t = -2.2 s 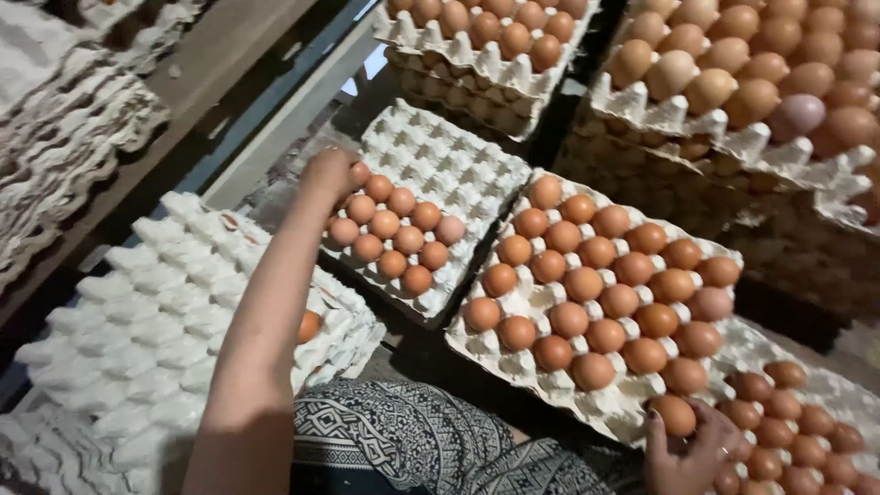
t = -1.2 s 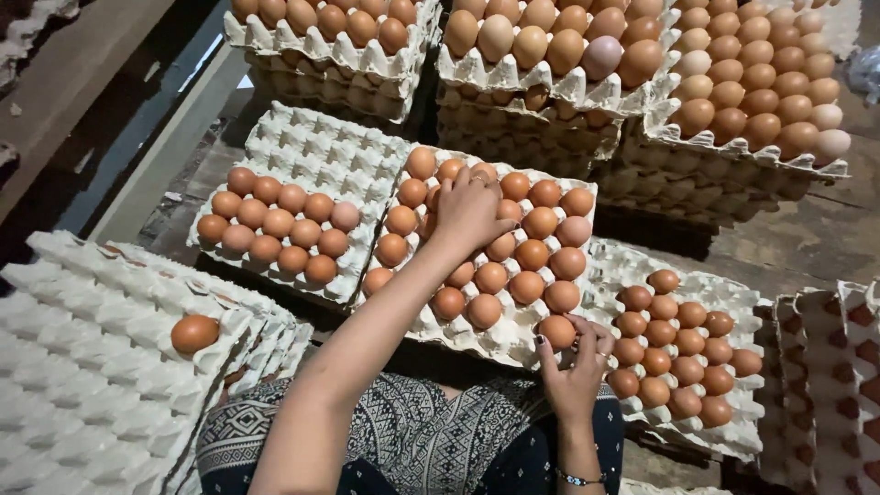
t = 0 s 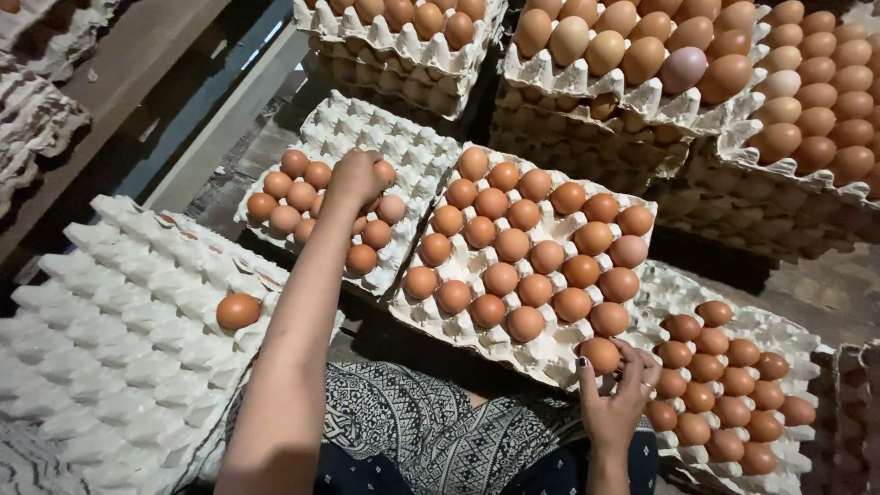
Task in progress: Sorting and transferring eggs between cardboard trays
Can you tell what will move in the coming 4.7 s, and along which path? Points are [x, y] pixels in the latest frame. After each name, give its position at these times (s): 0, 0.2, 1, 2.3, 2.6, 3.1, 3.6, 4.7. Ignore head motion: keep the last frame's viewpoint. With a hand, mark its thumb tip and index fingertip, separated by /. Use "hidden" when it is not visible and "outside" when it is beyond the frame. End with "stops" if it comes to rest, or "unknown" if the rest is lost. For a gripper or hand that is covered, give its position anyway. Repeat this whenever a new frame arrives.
brown egg: [491, 202] [491, 202] [496, 193] [358, 166] stops
brown egg: [568, 197] [568, 197] [568, 197] [568, 197] [568, 197] [574, 194] [556, 175] [375, 348]
left hand: [378, 175]/[383, 178] [376, 175]/[386, 175] [497, 201]/[488, 188] [353, 166]/[362, 156] [410, 158]/[406, 133] [558, 213]/[579, 181] [557, 195]/[561, 153] [355, 354]/[357, 340]
right hand: [584, 367]/[616, 343] [586, 366]/[617, 342] [583, 362]/[615, 340] [587, 369]/[618, 343] [585, 366]/[616, 341] [583, 363]/[614, 338] [587, 359]/[617, 334] [405, 349]/[383, 345]

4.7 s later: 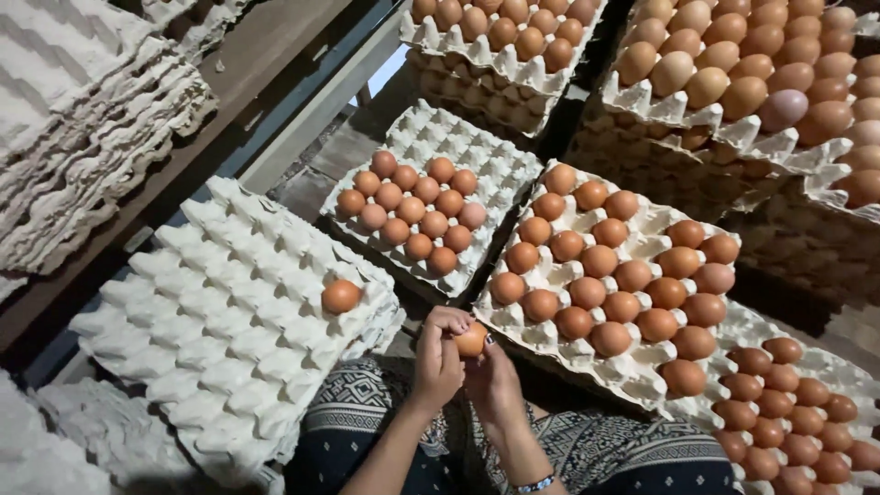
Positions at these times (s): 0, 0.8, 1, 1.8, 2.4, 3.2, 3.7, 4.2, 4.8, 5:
brown egg: [469, 338] [495, 175] [488, 181] [481, 184] stops
brown egg: [598, 260] [598, 260] [598, 260] [598, 260] [600, 242] [432, 146] [409, 145] stops
left hand: [453, 343]/[460, 329] [467, 308]/[439, 273] [467, 305]/[440, 272] [460, 305]/[437, 274] [457, 306]/[439, 281] [463, 308]/[437, 283] [462, 304]/[443, 286] [462, 303]/[445, 286] [458, 302]/[444, 286] [452, 297]/[438, 286]
right hand: [489, 344]/[466, 338] [485, 185]/[489, 184] [484, 191]/[492, 189] [547, 275]/[561, 277] [590, 252]/[603, 236] [434, 155]/[432, 128] [408, 131]/[404, 154] [558, 123]/[554, 107] [751, 349]/[753, 340] [726, 396]/[737, 378]

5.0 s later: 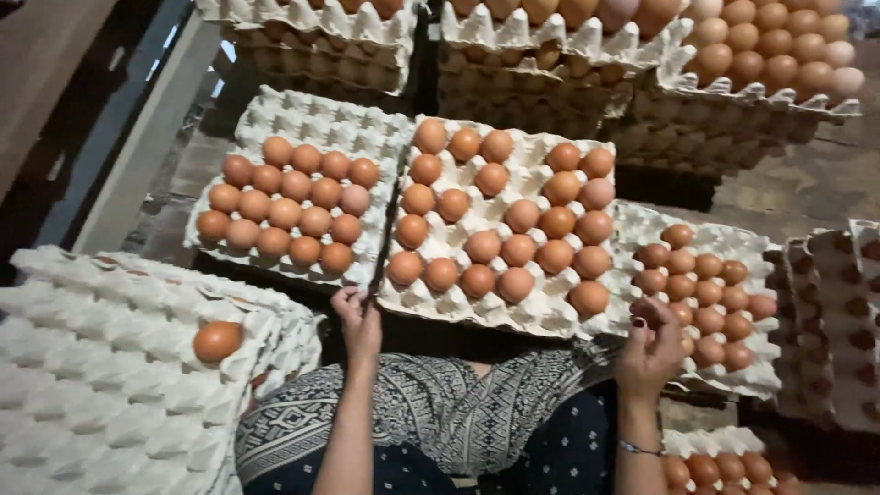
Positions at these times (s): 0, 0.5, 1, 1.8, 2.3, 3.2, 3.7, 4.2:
brown egg: [561, 188] [561, 188] [567, 189] [465, 190] [375, 138] [367, 143] stops
left hand: [374, 296]/[356, 288] [373, 297]/[358, 291] [372, 298]/[357, 290] [379, 298]/[365, 288] [386, 297]/[368, 287] [366, 311]/[358, 299] [422, 301]/[413, 248] [457, 287]/[459, 258]
right hand: [639, 319]/[645, 298] [621, 296]/[619, 281] [555, 198]/[580, 188] [443, 211]/[443, 169] [371, 132]/[387, 117] [690, 265]/[690, 272] [767, 345]/[738, 301] [758, 419]/[742, 383]

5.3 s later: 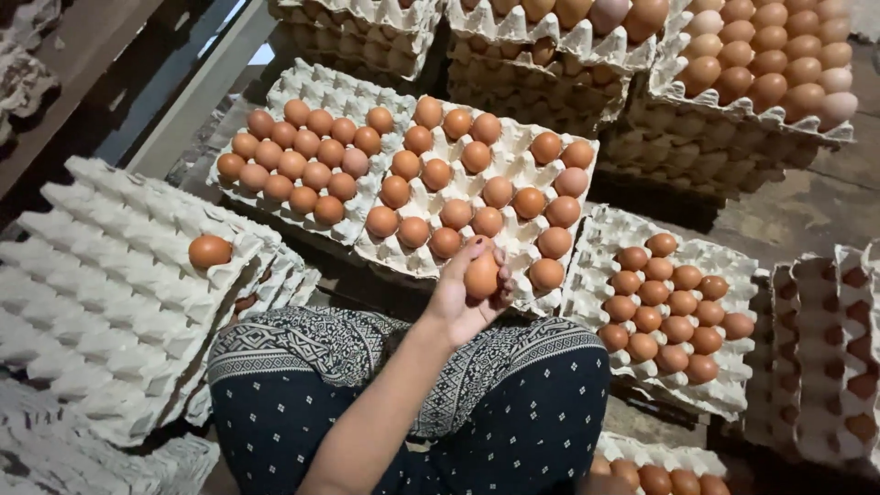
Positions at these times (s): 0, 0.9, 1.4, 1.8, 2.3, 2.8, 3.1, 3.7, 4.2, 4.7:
brown egg: [481, 272] [478, 349] [417, 359] [402, 366] [381, 340] [288, 340] [218, 347] [91, 315] [119, 274] [142, 269]
brown egg: [546, 274] [546, 274] [546, 274] [537, 271] [459, 322] [344, 312] [292, 315] [129, 243] [132, 253] [132, 253]
left hand: [481, 240]/[495, 257] [471, 333]/[473, 295] [416, 332]/[436, 335] [397, 347]/[407, 345] [371, 343]/[391, 308] [257, 344]/[287, 311] [187, 356]/[221, 313] [116, 314]/[69, 306] [146, 282]/[100, 265] [164, 282]/[122, 259]
right hand: outside/[578, 456] [491, 348]/[470, 330] [486, 326]/[493, 310] [520, 271]/[547, 264] [469, 320]/[448, 299] [344, 329]/[342, 279] [292, 333]/[287, 287] [142, 268]/[117, 227] [215, 264]/[198, 241] [453, 345]/[451, 336]

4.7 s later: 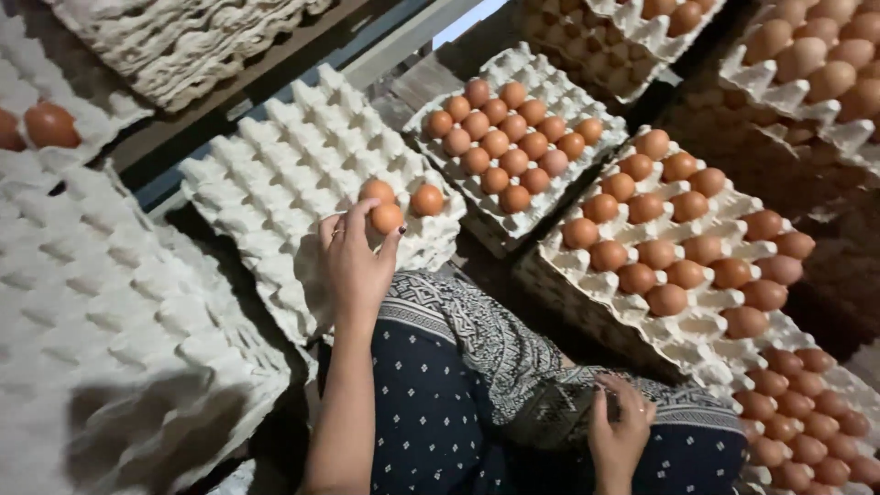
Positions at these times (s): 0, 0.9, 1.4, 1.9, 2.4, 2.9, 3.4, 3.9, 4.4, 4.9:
brown egg: [386, 217] [388, 231] [431, 255] [481, 305] [417, 298] [363, 258] [376, 235] [379, 243] [515, 329] [690, 461]
pale brown egg: [744, 322] [744, 322] [738, 329] [668, 345] [475, 287] [429, 224] [400, 210] [395, 225] stops
left hand: [397, 235]/[377, 203] [404, 243]/[381, 218] [438, 262]/[410, 236] [462, 308]/[477, 283] [408, 308]/[413, 270] [372, 269]/[352, 237] [394, 251]/[366, 221] [397, 259]/[366, 223] [501, 330]/[526, 299] [671, 483]/[697, 434]
right hand: [600, 394]/[599, 384] [721, 356]/[753, 348] [716, 322]/[758, 330] [703, 364]/[684, 342] [490, 307]/[484, 266] [428, 240]/[441, 207] [393, 224]/[405, 202] [513, 294]/[516, 278] [604, 405]/[594, 389] [681, 468]/[682, 437]

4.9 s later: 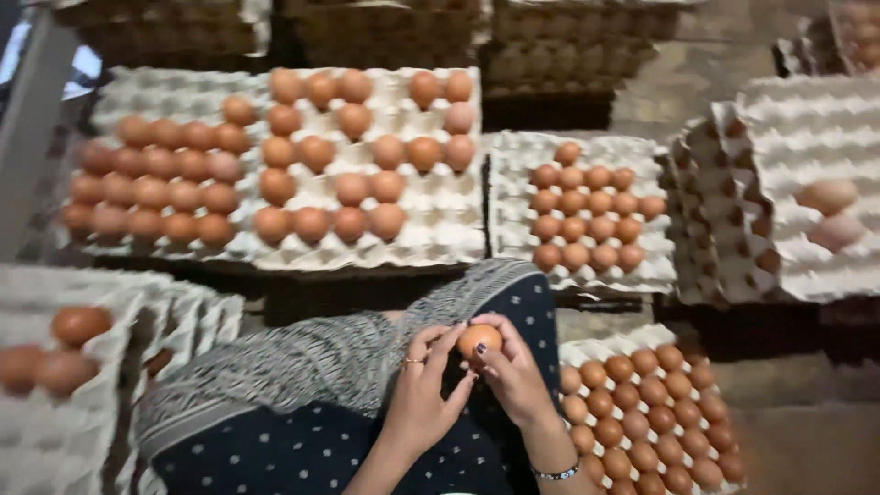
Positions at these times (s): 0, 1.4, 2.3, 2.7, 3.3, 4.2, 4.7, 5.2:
brown egg: [480, 344] [282, 376] outside outside outside outside hidden hidden
brown egg: [386, 220] [382, 225] [45, 429] [53, 448] [55, 454] [55, 454] [70, 444] [64, 449]
dark brown egg: [349, 223] [349, 223] [349, 223] [349, 223] [349, 223] [338, 234] [133, 381] [25, 432]
left hand: [469, 379]/[460, 326] [303, 387]/[274, 354] outside outside outside outside [69, 473]/outside [58, 476]/outside
right hand: [482, 352]/[477, 322] [370, 228]/[379, 217] [5, 483]/outside [17, 488]/outside [191, 353]/[164, 330] [334, 250]/[334, 220] [136, 404]/[114, 365] [26, 454]/outside

